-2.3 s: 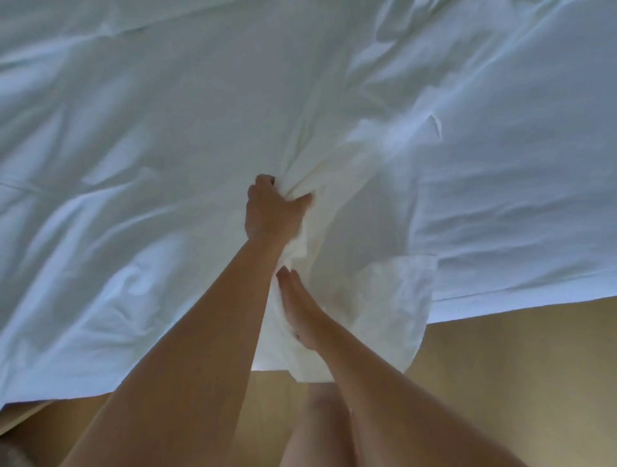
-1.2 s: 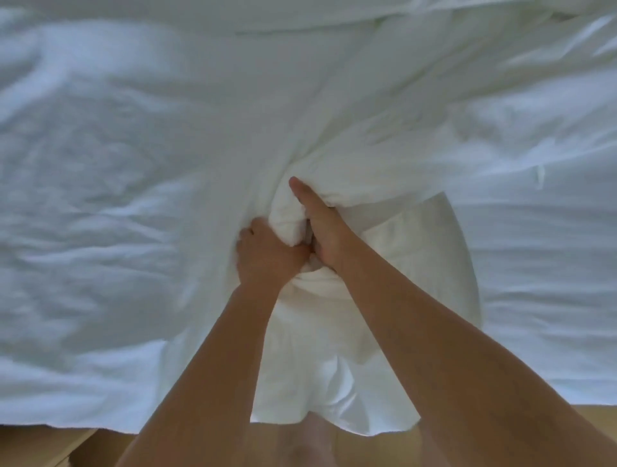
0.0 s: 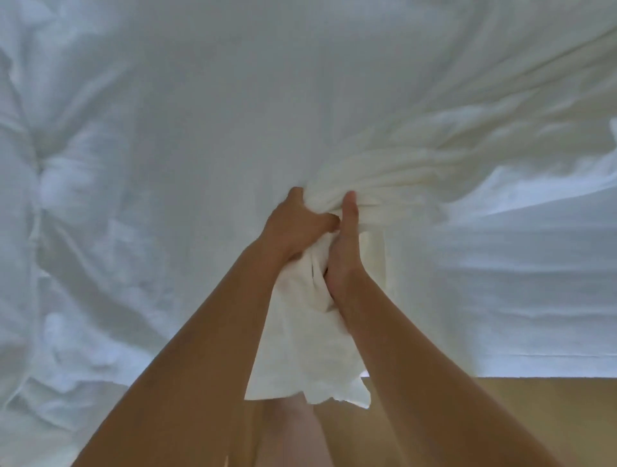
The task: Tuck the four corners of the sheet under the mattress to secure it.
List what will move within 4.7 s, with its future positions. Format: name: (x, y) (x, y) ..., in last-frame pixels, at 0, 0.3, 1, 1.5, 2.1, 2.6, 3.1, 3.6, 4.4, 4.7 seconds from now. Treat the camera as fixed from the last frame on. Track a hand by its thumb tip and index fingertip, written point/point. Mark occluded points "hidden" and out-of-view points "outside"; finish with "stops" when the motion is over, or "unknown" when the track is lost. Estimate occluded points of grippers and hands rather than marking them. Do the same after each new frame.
white duvet cover with gold lettering: (328, 164) (199, 150) (135, 182) (201, 210) outside stops
left hand: (345, 216)/(313, 197) (152, 175)/(118, 167) (9, 231)/outside (166, 353)/(75, 345) outside outside outside outside outside outside
right hand: (347, 192)/(300, 201) (127, 167)/(154, 192) outside/(30, 246) (269, 409)/(267, 416) outside outside outside outside outside outside

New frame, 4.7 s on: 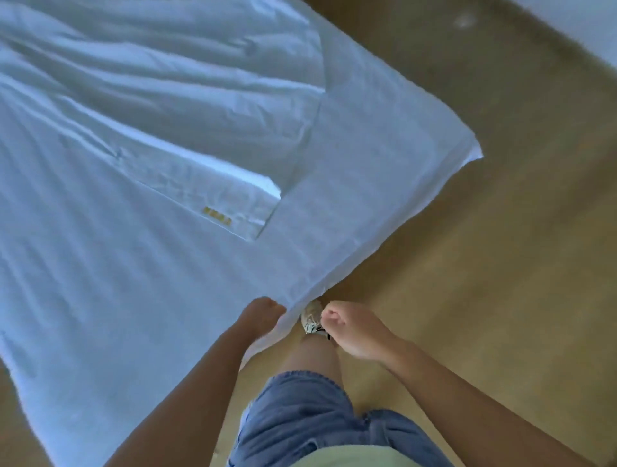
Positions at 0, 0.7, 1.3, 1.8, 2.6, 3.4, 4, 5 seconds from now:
white duvet cover with gold lettering: (174, 96) (260, 84) (270, 60) outside outside outside outside outside
left hand: (282, 307)/(279, 311) (251, 163)/(237, 198) (265, 152)/(259, 158) (292, 83)/(277, 95) (284, 39)/(288, 72) outside outside outside
right hand: (323, 315)/(323, 323) (324, 162)/(320, 167) (307, 120)/(307, 120) (309, 81)/(308, 86) (287, 21)/(284, 17) outside outside outside

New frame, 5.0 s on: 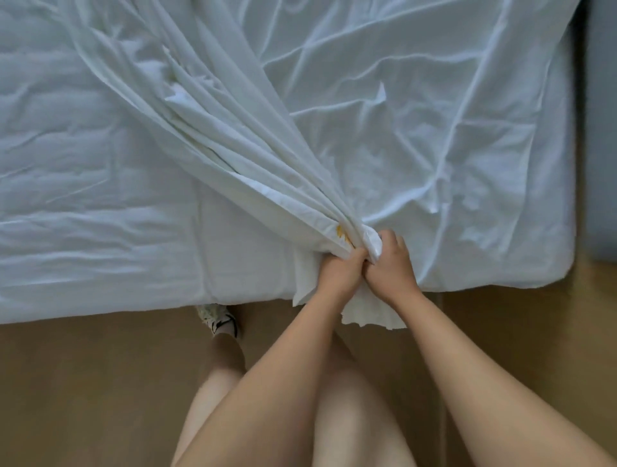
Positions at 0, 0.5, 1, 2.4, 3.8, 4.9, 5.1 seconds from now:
white duvet cover with gold lettering: (328, 125) (310, 109) (446, 89) (497, 84) hidden hidden hidden
left hand: (369, 251)/(371, 250) (301, 176)/(265, 182) (517, 236)/(497, 227) (319, 316)/(311, 307) outside outside outside
right hand: (362, 257)/(371, 244) (289, 221)/(312, 210) (474, 254)/(482, 254) (405, 275)/(399, 254) outside outside outside

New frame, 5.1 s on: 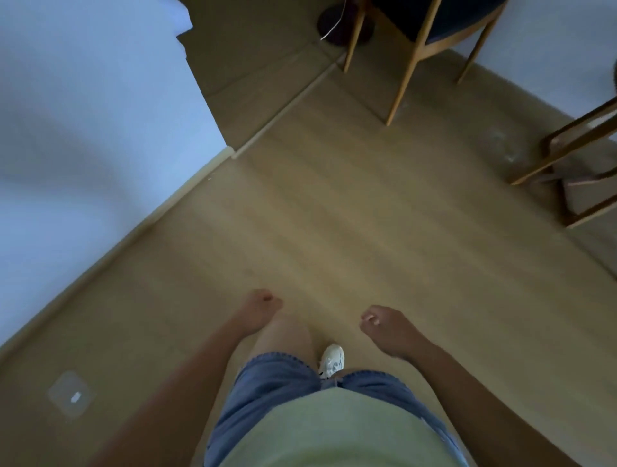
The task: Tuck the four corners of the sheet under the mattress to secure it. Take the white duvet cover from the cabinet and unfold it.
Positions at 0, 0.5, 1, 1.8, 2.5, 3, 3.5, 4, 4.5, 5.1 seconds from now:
white quilted duvet: (179, 19) (179, 19) (179, 19) (179, 19) (80, 8) (91, 33) (86, 22) outside outside outside
left hand: (279, 304)/(275, 310) (256, 110)/(255, 122) (263, 32)/(265, 30) outside outside/(121, 17) (137, 47)/(152, 65) (127, 40)/(131, 51) outside outside outside
right hand: (362, 320)/(361, 321) (332, 132)/(335, 141) (313, 1)/(315, 11) outside outside (112, 12)/(90, 12) outside outside outside outside

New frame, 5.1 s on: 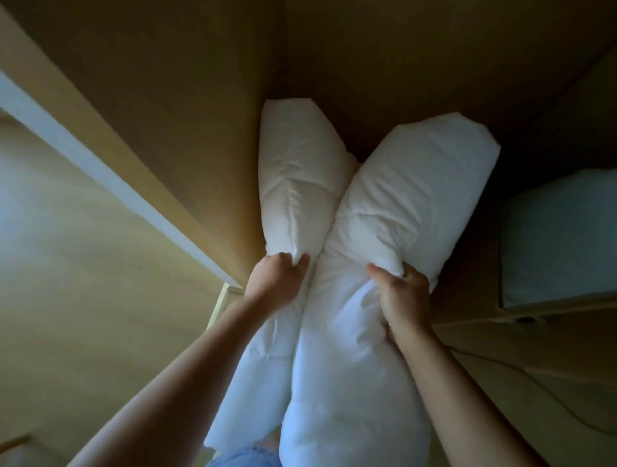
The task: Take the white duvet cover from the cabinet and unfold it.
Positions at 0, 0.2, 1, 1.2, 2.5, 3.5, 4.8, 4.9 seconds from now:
white quilted duvet: (337, 279) (251, 315) outside outside outside outside outside outside
left hand: (304, 252)/(288, 276) (246, 261)/(227, 287) outside outside outside outside outside outside
right hand: (367, 265)/(378, 285) (296, 292)/(295, 302) outside outside outside outside outside outside

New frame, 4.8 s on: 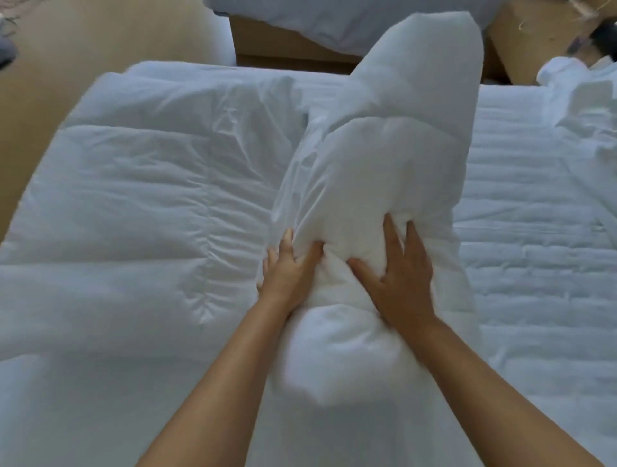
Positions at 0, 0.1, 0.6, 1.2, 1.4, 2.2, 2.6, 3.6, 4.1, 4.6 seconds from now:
white quilted duvet: (289, 212) (294, 213) (297, 223) (332, 233) (352, 221) (184, 261) stops
left hand: (318, 239)/(287, 226) (352, 252)/(311, 234) (379, 299)/(331, 270) (417, 273)/(412, 269) (504, 252)/(492, 242) outside/(597, 442) outside outside outside outside
right hand: (348, 257)/(388, 213) (380, 264)/(419, 223) (403, 310)/(417, 258) (410, 317)/(444, 257) (495, 294)/(551, 231) outside outside outside outside outside

